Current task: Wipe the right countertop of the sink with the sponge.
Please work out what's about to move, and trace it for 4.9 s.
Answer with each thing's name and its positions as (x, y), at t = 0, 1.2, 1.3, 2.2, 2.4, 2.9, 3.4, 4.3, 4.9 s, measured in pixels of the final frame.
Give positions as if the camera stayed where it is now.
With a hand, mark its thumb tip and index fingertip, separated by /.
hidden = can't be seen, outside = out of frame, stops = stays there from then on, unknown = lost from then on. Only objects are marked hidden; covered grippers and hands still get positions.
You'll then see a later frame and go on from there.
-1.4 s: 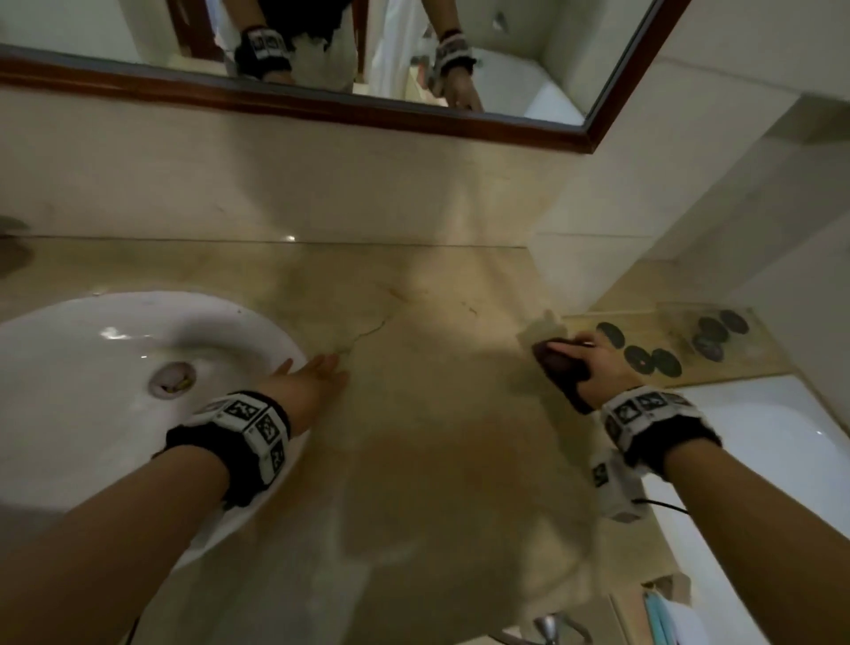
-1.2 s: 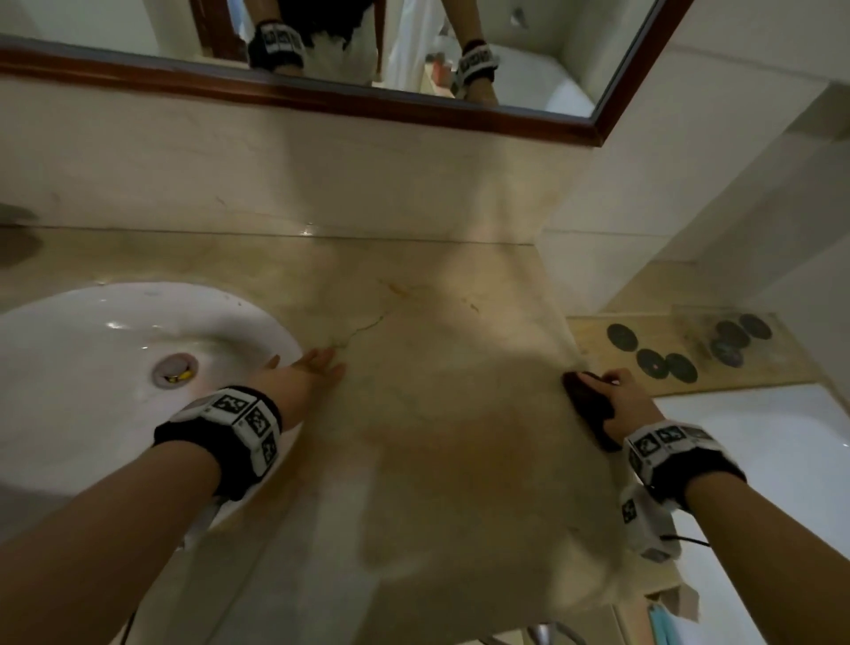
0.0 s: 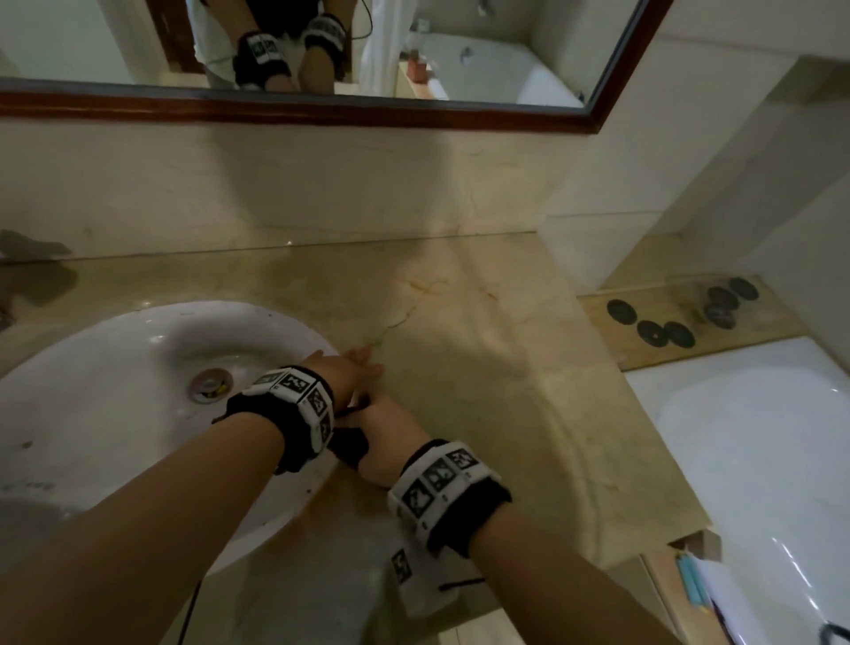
dark brown sponge: (348, 439) (434, 430) (392, 430) (673, 460) (652, 495) (416, 460) (360, 423) (284, 534) (249, 481)
left hand: (350, 394)/(378, 361) (323, 386)/(383, 364) (327, 383)/(383, 361) (339, 380)/(373, 358) (334, 381)/(374, 359) (342, 375)/(375, 358) (171, 561)/(159, 465) outside/(109, 558) outside/(92, 550)
right hand: (341, 443)/(333, 428) (425, 470)/(428, 402) (381, 478)/(386, 408) (651, 474)/(653, 436) (658, 537)/(646, 475) (376, 538)/(419, 453) (361, 456)/(334, 416) (307, 550)/(251, 544) (266, 506)/(228, 477)

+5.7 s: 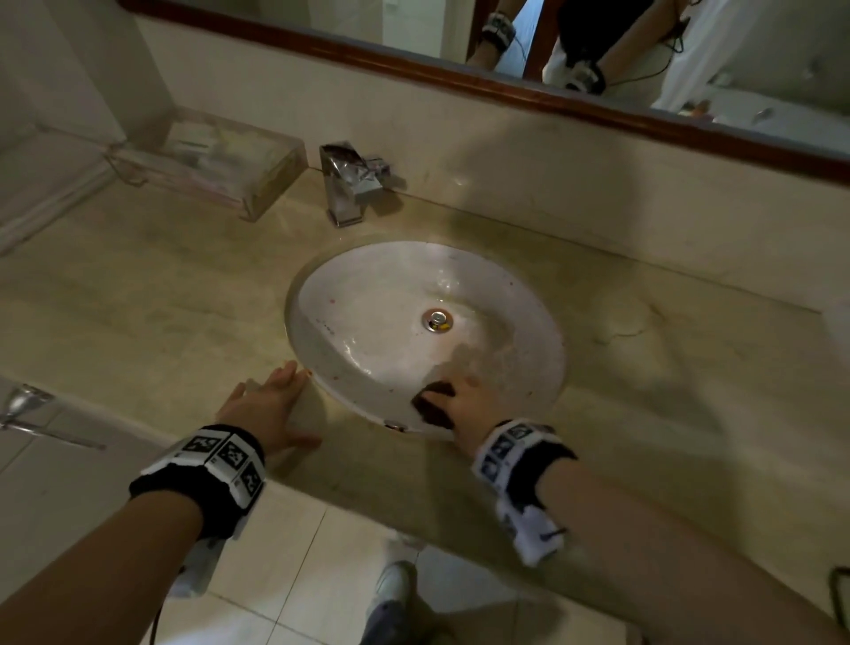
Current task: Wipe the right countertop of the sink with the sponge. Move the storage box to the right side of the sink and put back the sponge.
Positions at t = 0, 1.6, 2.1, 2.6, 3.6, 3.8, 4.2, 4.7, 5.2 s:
dark brown sponge: (436, 403) (316, 373) (211, 365) (203, 361) stops
clear plastic storage box of toiletries: (212, 162) (212, 162) (212, 162) (212, 162) (215, 161) (215, 163) (203, 155) (164, 142) (257, 161)
left hand: (324, 435)/(307, 364) (293, 333)/(299, 345) (161, 343)/(157, 324) (112, 201)/(108, 190) (174, 139)/(163, 128) (180, 142)/(165, 126) (172, 129)/(164, 121) (111, 116)/(89, 95) (212, 145)/(190, 104)
right hand: (426, 431)/(423, 407) (289, 381)/(277, 308) (187, 359)/(198, 330) (230, 211)/(248, 192) (228, 162)/(277, 140) (231, 167)/(280, 143) (225, 166)/(268, 137) (202, 153)/(260, 121) (323, 188)/(386, 146)

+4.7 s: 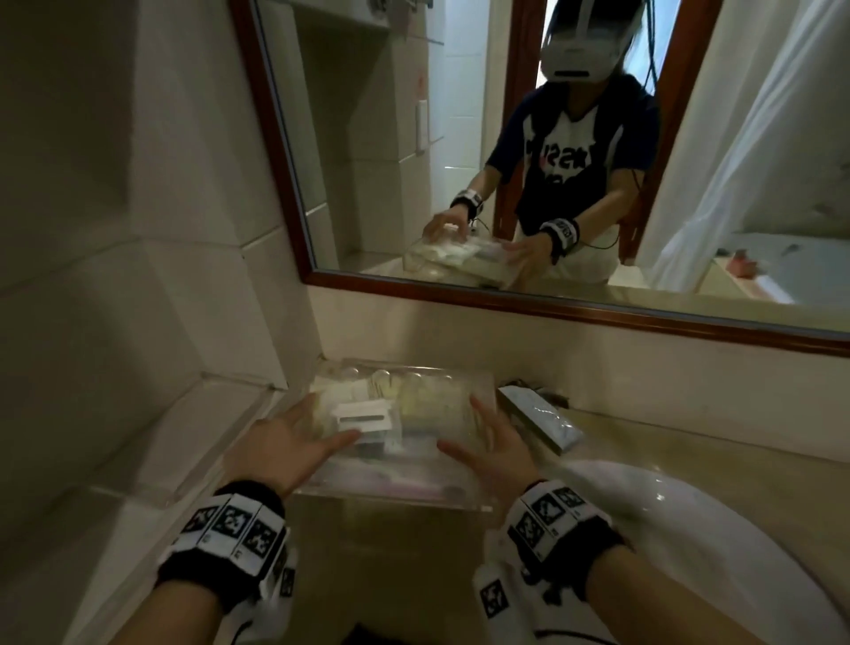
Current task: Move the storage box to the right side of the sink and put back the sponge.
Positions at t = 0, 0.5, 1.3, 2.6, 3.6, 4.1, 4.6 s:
dark brown sponge: (369, 638) (369, 638) hidden hidden outside (346, 562) (202, 458)
clear plastic storage box of toiletries: (398, 434) (590, 508) outside outside outside hidden hidden
left hand: (362, 424)/(319, 391) (538, 492)/(467, 422) outside outside/(829, 454) outside (319, 543)/(289, 542) (160, 470)/(153, 449)
right hand: (436, 441)/(470, 389) (661, 526)/(682, 449) outside outside outside (362, 569)/(367, 540) (209, 426)/(200, 389)

